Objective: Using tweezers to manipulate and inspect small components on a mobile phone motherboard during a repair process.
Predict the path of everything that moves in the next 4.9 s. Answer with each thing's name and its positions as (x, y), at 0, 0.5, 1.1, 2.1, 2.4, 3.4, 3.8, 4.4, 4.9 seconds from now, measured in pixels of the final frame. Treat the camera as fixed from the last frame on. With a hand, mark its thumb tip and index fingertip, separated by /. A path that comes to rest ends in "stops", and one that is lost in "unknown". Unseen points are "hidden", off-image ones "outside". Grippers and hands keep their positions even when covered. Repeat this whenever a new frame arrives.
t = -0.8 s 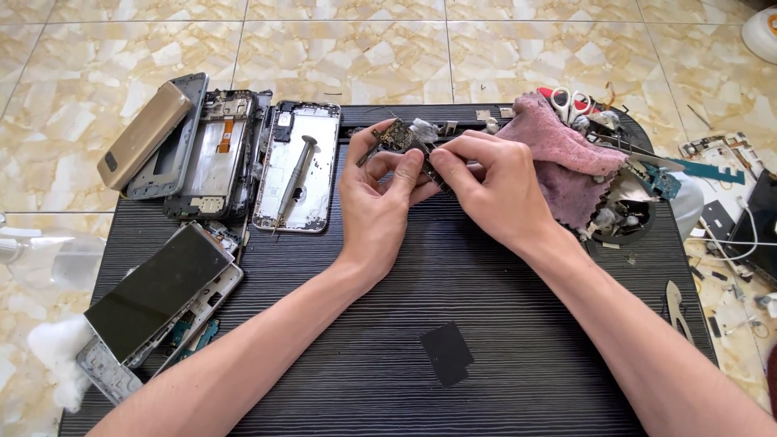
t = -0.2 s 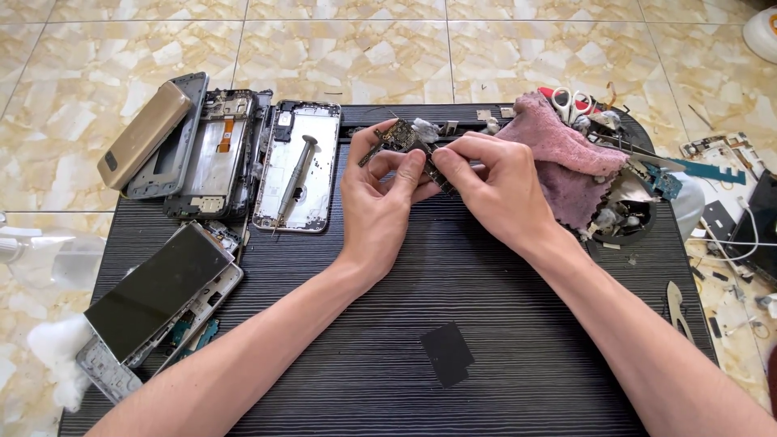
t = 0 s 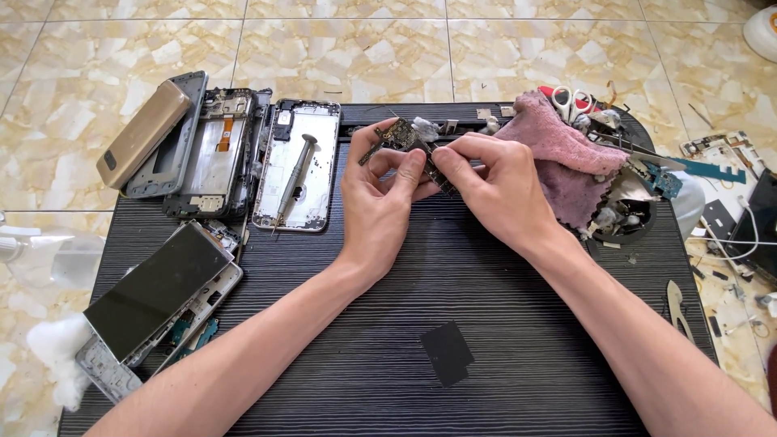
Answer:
phone motherboard: (404, 143) (399, 143) (388, 145) (407, 157) (445, 155) (462, 217) (466, 248) (447, 211) (389, 144)
curved metal tweezers: (467, 163) (464, 174) (464, 181) (485, 193) (495, 198) (479, 247) (488, 259) (469, 227) (416, 150)
pink cleaning cloth: (566, 155) (566, 155) (566, 155) (529, 133) (544, 115) (527, 218) (533, 167) (507, 205) (424, 235)
left hand: (416, 150)/(396, 121) (413, 155)/(388, 125) (375, 138)/(371, 129) (406, 139)/(417, 137) (463, 167)/(456, 168) (454, 216)/(467, 210) (459, 228)/(497, 201) (418, 208)/(452, 199) (369, 145)/(393, 127)
right hand: (441, 150)/(435, 169) (430, 146)/(432, 165) (447, 174)/(453, 163) (513, 157)/(509, 137) (546, 130)/(548, 129) (475, 149)/(468, 149) (421, 200)/(385, 202) (490, 144)/(483, 140) (440, 249)/(414, 238)

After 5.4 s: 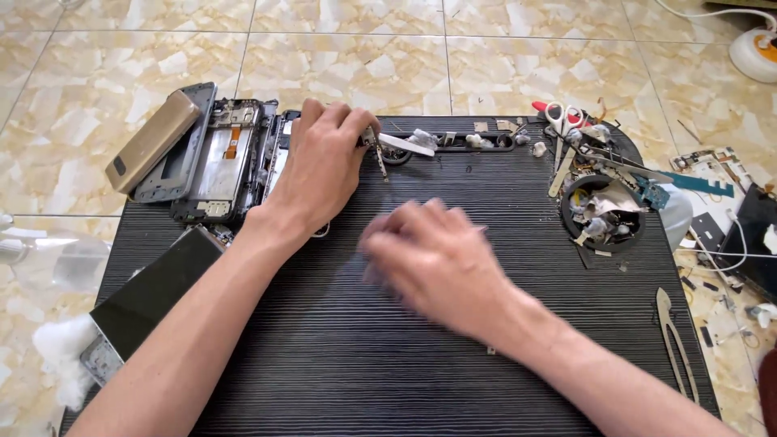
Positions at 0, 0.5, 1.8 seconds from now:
phone motherboard: (370, 141) (338, 142) (373, 191)
curved metal tweezers: (401, 143) (367, 124) (405, 166)
pink cleaning cloth: (386, 249) (404, 217) (518, 179)
flat black notched sheet: (497, 300) (537, 256) hidden
left hand: (361, 146)/(376, 128) (329, 149)/(342, 128) (361, 195)/(381, 166)
right hand: (370, 267)/(371, 249) (406, 218)/(404, 201) (525, 166)/(523, 164)

